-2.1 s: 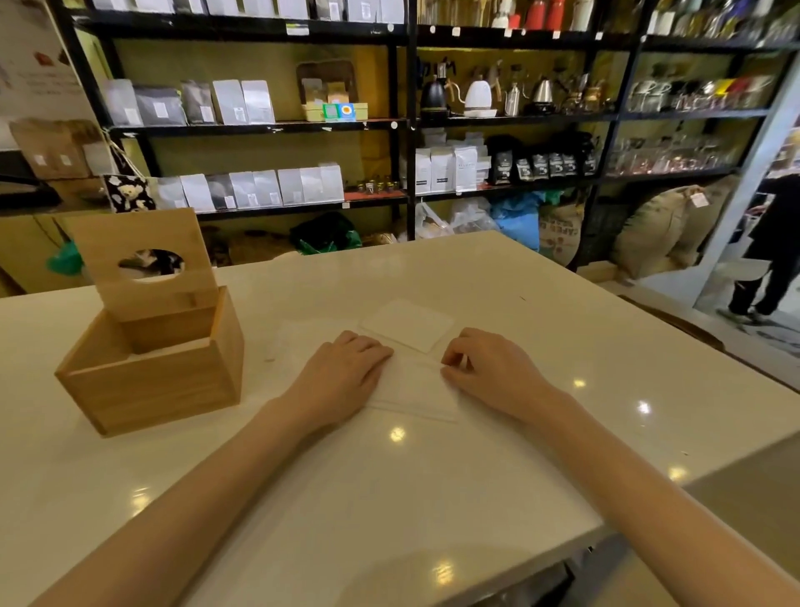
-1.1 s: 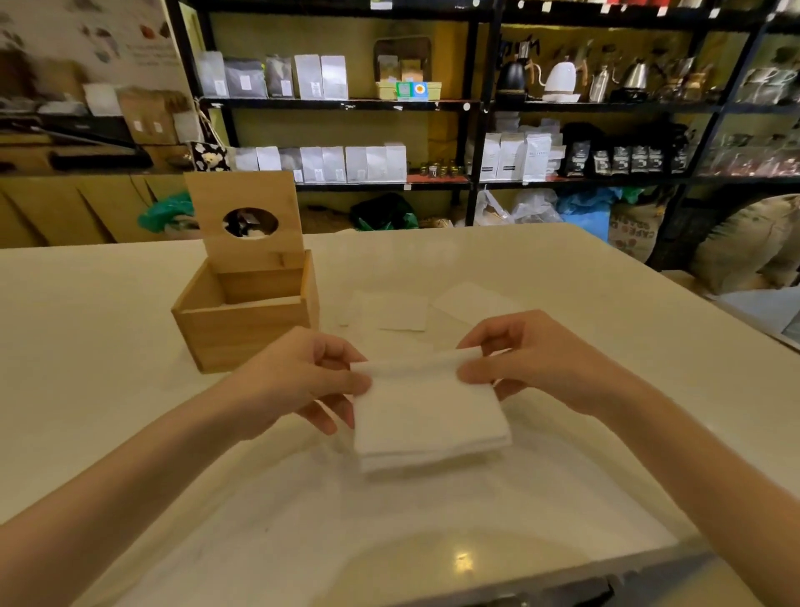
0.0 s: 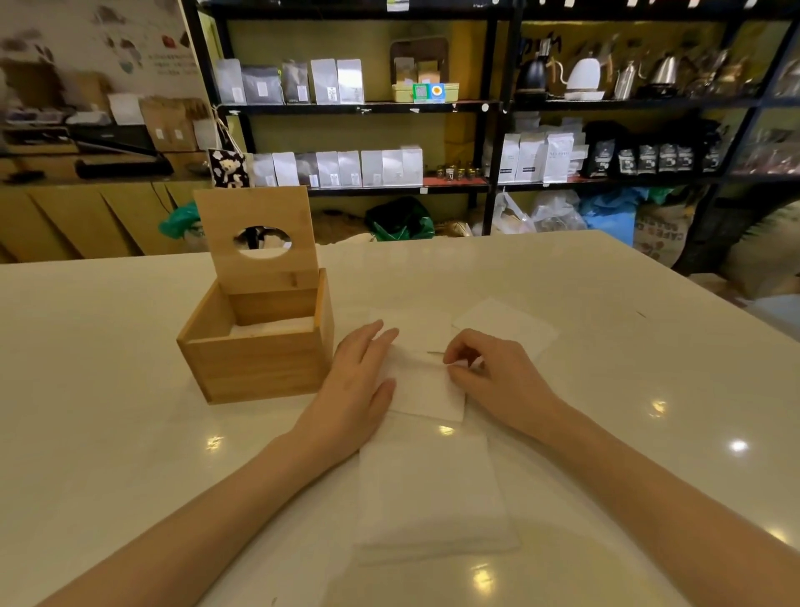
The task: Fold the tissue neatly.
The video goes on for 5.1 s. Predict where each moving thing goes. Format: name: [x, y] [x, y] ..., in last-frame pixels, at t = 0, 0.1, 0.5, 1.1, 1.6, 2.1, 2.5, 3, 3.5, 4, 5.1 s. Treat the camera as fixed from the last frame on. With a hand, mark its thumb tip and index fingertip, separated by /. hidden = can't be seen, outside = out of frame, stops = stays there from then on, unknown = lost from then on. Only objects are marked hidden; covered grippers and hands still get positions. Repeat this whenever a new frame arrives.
white folded tissue: [422, 387] [428, 385] [426, 351] [433, 464] [434, 465] [424, 478] [424, 478] [424, 478] [424, 478] [424, 478] hidden
white folded tissue: [410, 332] [410, 332] [410, 332] [410, 332] [410, 332] [410, 332] [410, 332] [416, 331] [426, 308] [435, 375] [433, 486]
left hand: [393, 370]/[399, 322] [394, 366]/[397, 318] [378, 328]/[383, 319] [386, 444]/[388, 451] [386, 447]/[387, 452] [392, 383]/[401, 368] [401, 294]/[402, 270] [386, 308]/[385, 303] [394, 289]/[397, 285] [381, 328]/[389, 322] [396, 442]/[406, 428]
right hand: [453, 367]/[445, 366] [457, 361]/[449, 358] [471, 321]/[465, 313] [475, 454]/[472, 450] [474, 462]/[471, 448] [481, 389]/[479, 370] [441, 296]/[434, 274] [434, 316]/[436, 309] [441, 299]/[441, 284] [473, 335]/[472, 341] [471, 459]/[461, 433]

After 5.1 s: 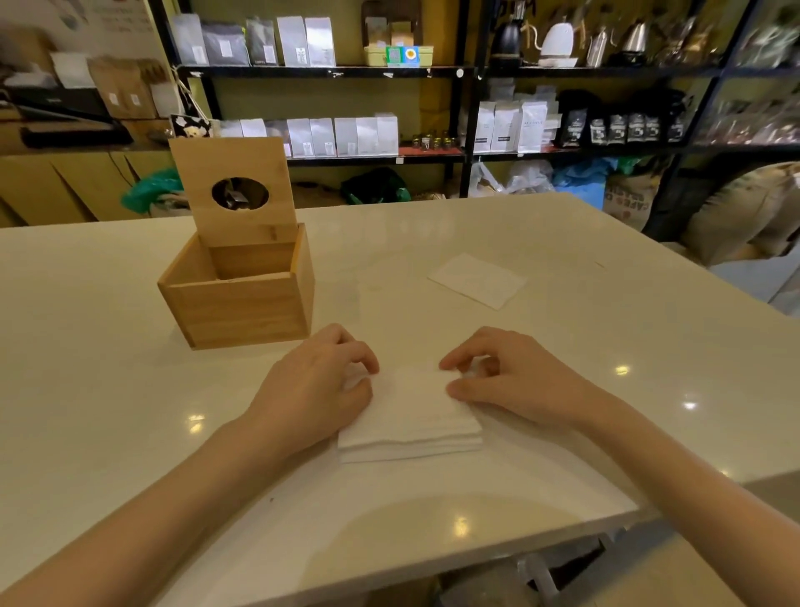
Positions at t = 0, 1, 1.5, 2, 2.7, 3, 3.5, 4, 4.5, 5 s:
white folded tissue: [478, 280] [482, 282] [490, 272] [469, 251] [413, 300] [402, 320] [407, 380] [406, 400] [403, 410] [401, 411]
left hand: [376, 374]/[385, 363] [467, 261]/[474, 251] [467, 243]/[472, 247] [427, 234]/[423, 209] [381, 323]/[393, 288] [379, 310]/[403, 294] [373, 361]/[394, 368] [361, 388]/[359, 392] [353, 357]/[361, 326] [363, 384]/[363, 376]
right hand: [444, 384]/[435, 365] [500, 273]/[508, 267] [519, 265]/[517, 260] [499, 238]/[502, 218] [446, 280]/[444, 281] [480, 278]/[457, 285] [454, 358]/[438, 350] [440, 384]/[444, 371] [441, 362]/[427, 324] [430, 388]/[427, 375]

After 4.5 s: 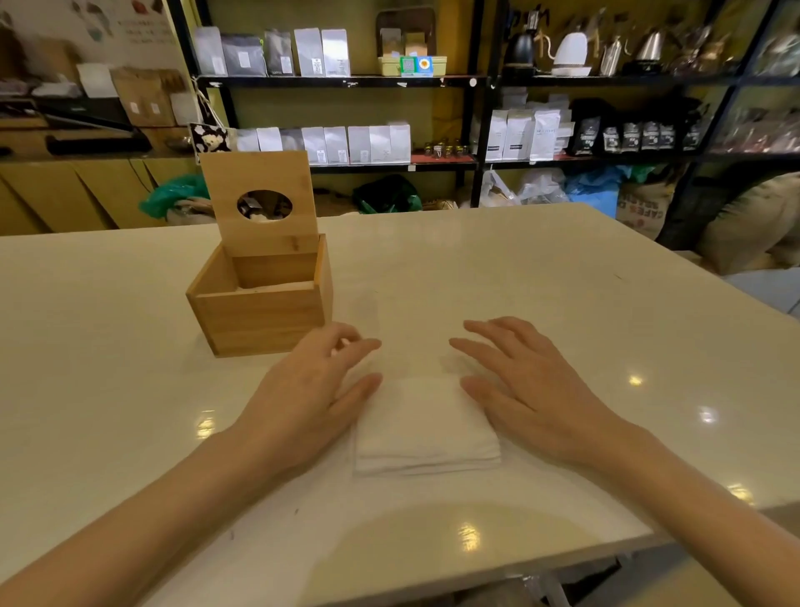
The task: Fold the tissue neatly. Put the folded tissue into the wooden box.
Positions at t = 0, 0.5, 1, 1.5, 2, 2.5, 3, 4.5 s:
white folded tissue: [425, 422] [423, 423] [417, 391] [297, 272] [262, 266] [275, 288] [285, 307] [289, 306]
left hand: [377, 368]/[383, 336] [385, 394]/[384, 386] [375, 362]/[377, 348] [241, 237]/[251, 240] [229, 246]/[226, 247] [248, 257]/[236, 257] [236, 278]/[234, 281] [264, 265]/[237, 307]
right hand: [464, 374]/[448, 336] [452, 399]/[448, 386] [451, 362]/[446, 353] [348, 239]/[348, 238] [293, 243]/[298, 244] [303, 260]/[310, 264] [318, 265]/[323, 265] [293, 259]/[332, 292]

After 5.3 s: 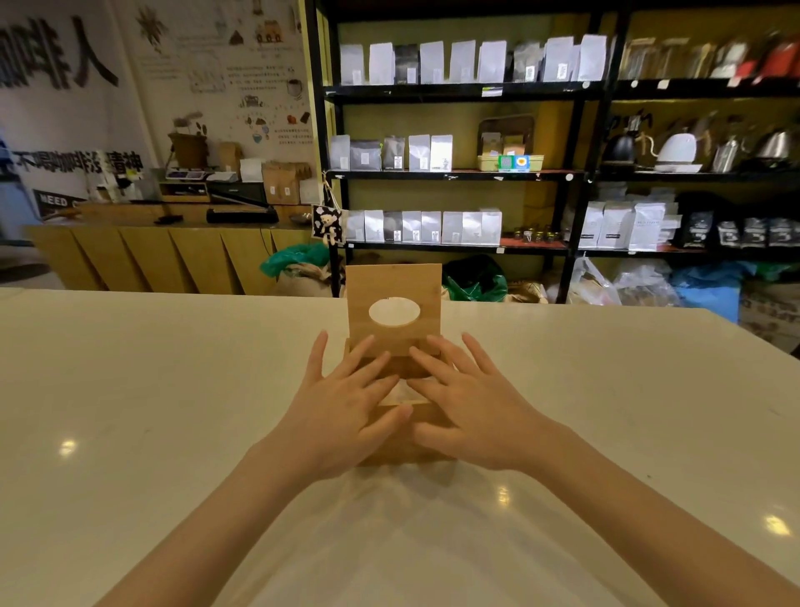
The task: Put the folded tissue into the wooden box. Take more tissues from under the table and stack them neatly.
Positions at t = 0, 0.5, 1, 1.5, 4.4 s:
left hand: [414, 402]/[412, 361] [419, 413]/[412, 403] [434, 403]/[430, 386] [454, 410]/[430, 312] outside
right hand: [403, 419]/[395, 374] [393, 448]/[401, 407] [399, 452]/[391, 390] [441, 401]/[451, 303] outside

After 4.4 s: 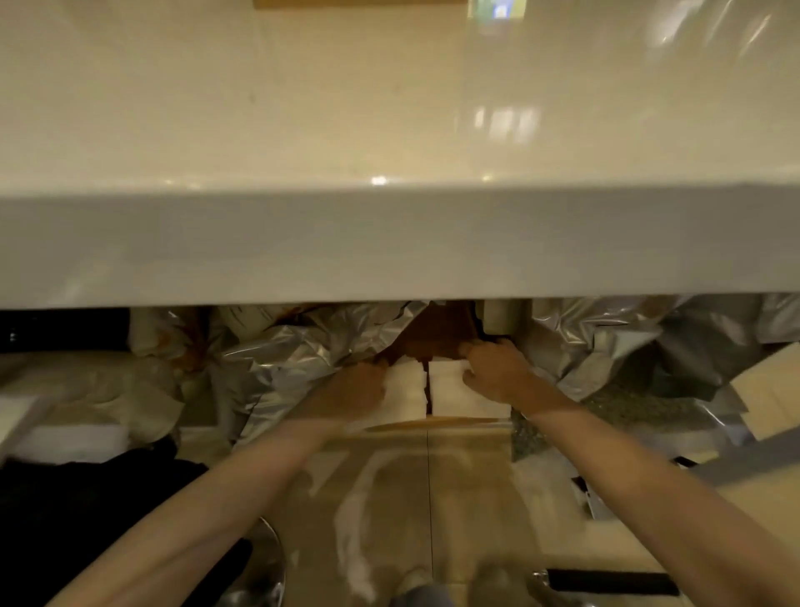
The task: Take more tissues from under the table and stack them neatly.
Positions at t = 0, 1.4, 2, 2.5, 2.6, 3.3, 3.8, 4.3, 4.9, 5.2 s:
stack of white tissues: [398, 393] hidden outside outside stops
stack of white tissues: [465, 389] outside [637, 16] [637, 18] [637, 18] [636, 20] outside hidden hidden hidden
right hand: [466, 366]/[461, 350] outside outside outside outside outside outside unknown

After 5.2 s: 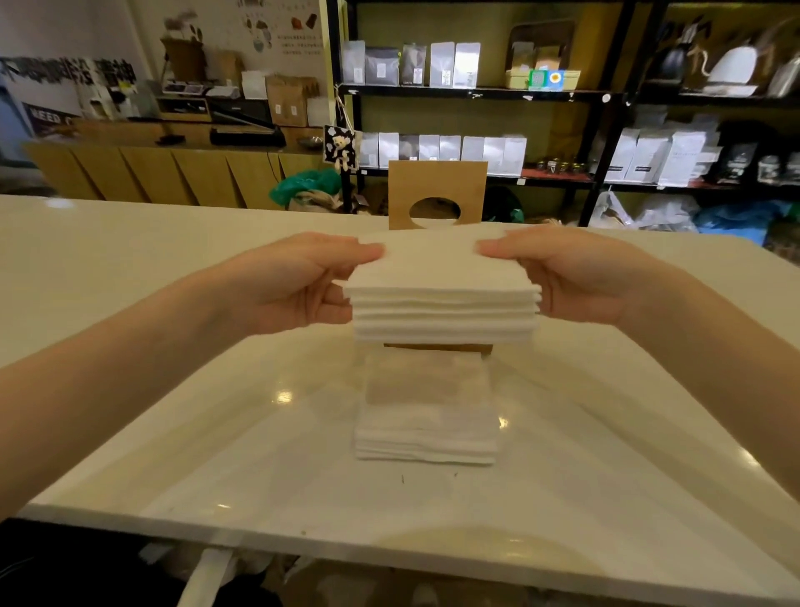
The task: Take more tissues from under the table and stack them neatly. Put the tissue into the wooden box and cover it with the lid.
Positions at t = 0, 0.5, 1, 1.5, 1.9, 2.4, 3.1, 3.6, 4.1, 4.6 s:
stack of white tissues: [426, 405] [426, 405] [426, 405] [430, 454] [432, 457] [428, 357] [437, 257] [422, 252] hidden hidden
stack of white tissues: [440, 279] [427, 374] [428, 382] [426, 386] [427, 397] [426, 354] [447, 236] [433, 247] [425, 283] [429, 295]
left hand: [386, 253]/[396, 256] [389, 354]/[400, 357] [392, 369]/[370, 349] [397, 399]/[391, 354] [398, 409]/[405, 376] [381, 369]/[405, 337] [427, 218]/[413, 229] [409, 246]/[415, 241] [406, 273]/[400, 270] [394, 295]/[376, 299]
right hand: [484, 247]/[452, 251] [456, 349]/[445, 346] [470, 350]/[479, 381] [456, 394]/[467, 382] [457, 404]/[456, 380] [468, 365]/[453, 321] [471, 232]/[474, 238] [463, 241]/[460, 241] [449, 274]/[456, 275] [449, 276]/[458, 287]

